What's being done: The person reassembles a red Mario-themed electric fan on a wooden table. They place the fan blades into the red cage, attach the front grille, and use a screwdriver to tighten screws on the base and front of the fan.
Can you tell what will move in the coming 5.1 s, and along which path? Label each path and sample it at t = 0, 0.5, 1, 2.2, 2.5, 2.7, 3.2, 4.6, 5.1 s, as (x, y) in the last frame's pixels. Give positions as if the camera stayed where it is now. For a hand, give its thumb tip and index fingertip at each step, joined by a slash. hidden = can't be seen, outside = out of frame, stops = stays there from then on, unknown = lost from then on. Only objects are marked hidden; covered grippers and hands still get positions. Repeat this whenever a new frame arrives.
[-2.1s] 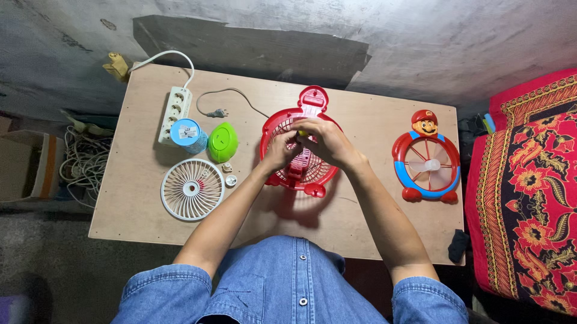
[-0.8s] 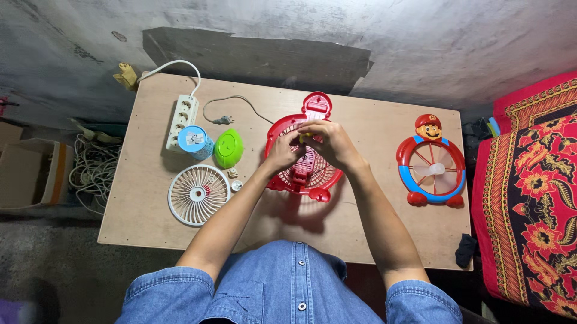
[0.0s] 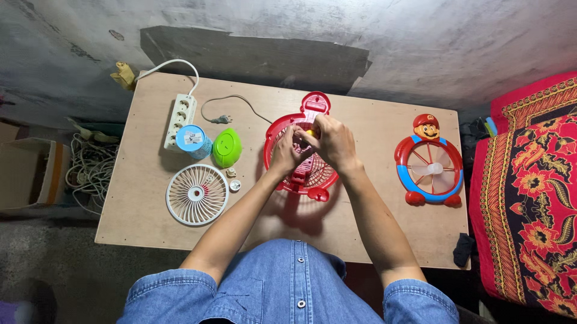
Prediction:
right hand: (301, 133)/(318, 132) (304, 136)/(317, 129) (305, 139)/(310, 130) (303, 133)/(321, 130) (305, 143)/(302, 126) (305, 136)/(316, 128) (302, 137)/(307, 125) (299, 135)/(306, 121) (298, 137)/(312, 126)

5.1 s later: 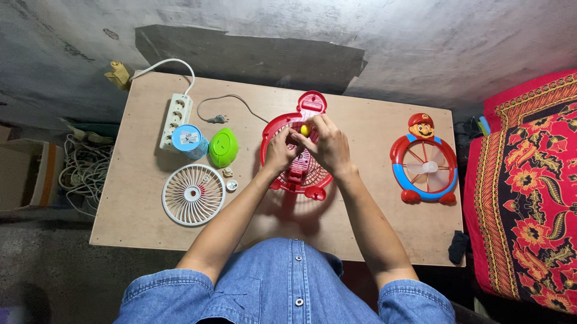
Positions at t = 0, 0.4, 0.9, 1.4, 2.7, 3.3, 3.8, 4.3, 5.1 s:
right hand: (296, 136)/(310, 125) (297, 135)/(308, 127) (301, 136)/(312, 125) (299, 136)/(311, 125) (299, 142)/(298, 124) (299, 139)/(295, 124) (300, 142)/(295, 125) (304, 142)/(296, 126) (298, 139)/(309, 125)

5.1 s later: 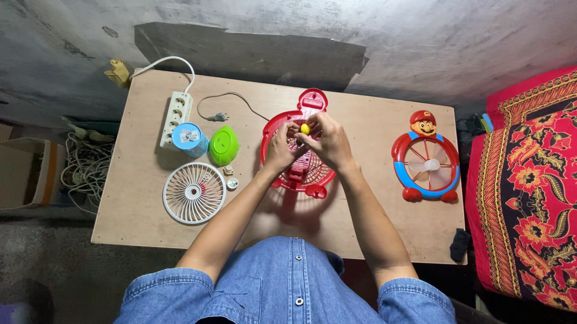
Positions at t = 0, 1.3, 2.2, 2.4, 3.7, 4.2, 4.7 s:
yellow and black screwdriver: (303, 135) (303, 144) (302, 157) (300, 162) (296, 157) (298, 155) (300, 151)
left hand: (310, 146)/(296, 128) (301, 157)/(302, 151) (304, 163)/(300, 152) (305, 168)/(304, 158) (301, 163)/(301, 154) (302, 161)/(299, 153) (302, 159)/(294, 152)
right hand: (298, 136)/(309, 122) (302, 142)/(306, 129) (296, 158)/(303, 144) (299, 162)/(295, 149) (297, 159)/(291, 143) (292, 157)/(293, 137) (292, 151)/(306, 146)

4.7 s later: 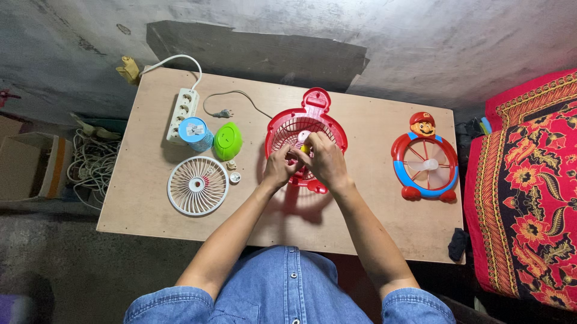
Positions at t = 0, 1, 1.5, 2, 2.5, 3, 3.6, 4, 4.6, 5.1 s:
yellow and black screwdriver: (303, 152) (298, 155) (300, 157) (305, 157) (298, 157) (307, 150) (308, 153) (312, 157) (319, 155) (318, 156)
left hand: (304, 160)/(296, 153) (303, 164)/(302, 154) (303, 166)/(297, 156) (306, 167)/(298, 153) (298, 164)/(300, 154) (307, 161)/(309, 150) (308, 162)/(311, 151) (315, 168)/(309, 151) (321, 170)/(313, 153) (318, 168)/(317, 149)
right hand: (295, 151)/(310, 147) (295, 158)/(294, 147) (293, 158)/(304, 149) (295, 156)/(312, 153) (296, 162)/(300, 149) (304, 152)/(310, 136) (307, 160)/(310, 140) (303, 157)/(318, 151) (309, 157)/(322, 153) (315, 162)/(317, 154)

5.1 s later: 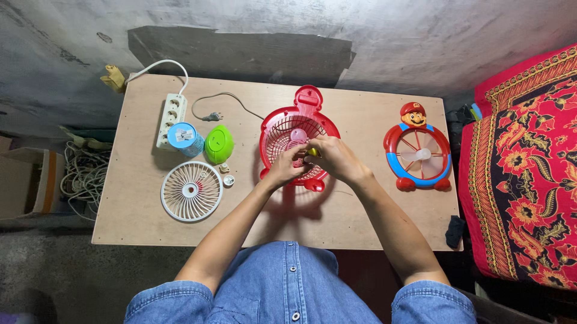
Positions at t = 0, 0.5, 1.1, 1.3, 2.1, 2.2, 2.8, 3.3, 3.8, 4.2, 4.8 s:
yellow and black screwdriver: (310, 154) (311, 155) (308, 152) (313, 153) (307, 153) (307, 152) (312, 151) (303, 128) (332, 128) (380, 150) (367, 153)
left hand: (311, 166)/(309, 147) (308, 165)/(310, 160) (304, 163)/(308, 154) (305, 166)/(310, 147) (308, 159)/(303, 153) (305, 161)/(305, 156) (310, 164)/(308, 149) (311, 135)/(307, 133) (335, 127)/(339, 124) (377, 158)/(371, 132) (383, 161)/(379, 141)
right hand: (307, 160)/(309, 151) (311, 162)/(306, 152) (309, 162)/(306, 148) (307, 156)/(316, 150) (299, 155)/(314, 148) (299, 156)/(313, 145) (305, 153)/(313, 145) (332, 133)/(337, 121) (345, 154)/(346, 146) (381, 167)/(384, 164) (400, 156)/(406, 147)

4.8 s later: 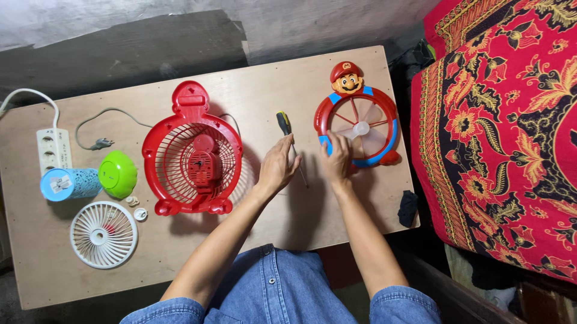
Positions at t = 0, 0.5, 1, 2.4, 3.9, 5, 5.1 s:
translucent fan blade: (362, 129) (358, 127) (272, 151) (209, 162) (205, 163) (204, 151) (204, 151)
red and blue Mario front grille: (357, 126) (357, 126) (357, 126) (357, 126) (357, 126) (371, 114) (370, 113)
left hand: (299, 158)/(290, 135) (319, 152)/(311, 127) (271, 150)/(269, 144) (205, 163)/(209, 167) (211, 161)/(202, 161) (343, 134)/(327, 113) (342, 131)/(326, 109)
right hand: (325, 142)/(329, 131) (354, 133)/(359, 119) (274, 166)/(275, 135) (205, 165)/(214, 154) (207, 165)/(210, 147) (394, 115)/(409, 99) (397, 115)/(408, 98)

